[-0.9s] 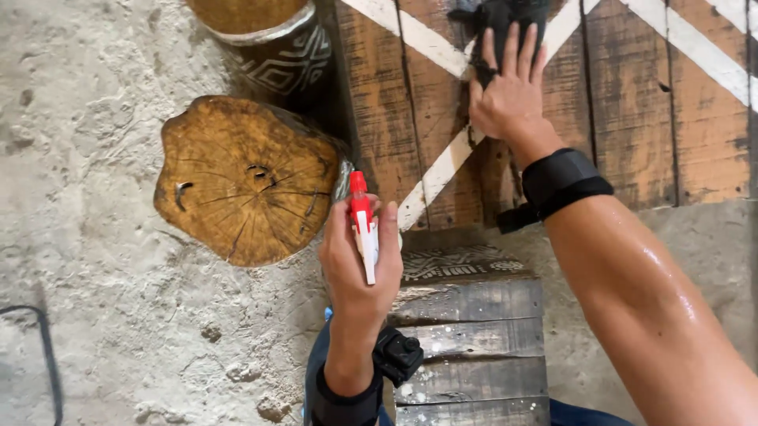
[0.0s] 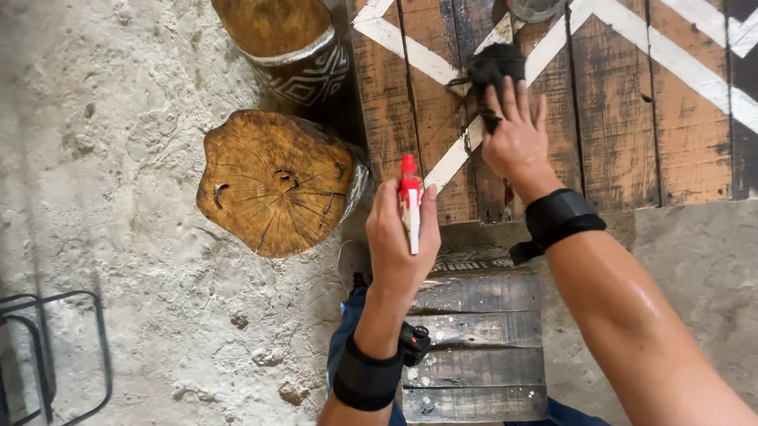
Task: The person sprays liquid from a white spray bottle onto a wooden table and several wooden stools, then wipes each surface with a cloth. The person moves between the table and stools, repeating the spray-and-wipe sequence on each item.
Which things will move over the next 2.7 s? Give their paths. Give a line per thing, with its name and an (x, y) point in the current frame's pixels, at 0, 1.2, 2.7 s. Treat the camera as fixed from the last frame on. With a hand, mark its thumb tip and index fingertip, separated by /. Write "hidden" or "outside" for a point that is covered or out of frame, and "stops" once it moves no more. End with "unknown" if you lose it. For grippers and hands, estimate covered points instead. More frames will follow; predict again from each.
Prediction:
white spray bottle with red nozzle: (411, 204) (377, 237) (463, 266)
black cloth: (495, 75) (405, 127) (590, 137)
left hand: (431, 189)/(413, 188) (395, 220)/(382, 223) (490, 248)/(464, 265)
right hand: (485, 123)/(493, 82) (420, 178)/(396, 140) (629, 131)/(610, 121)

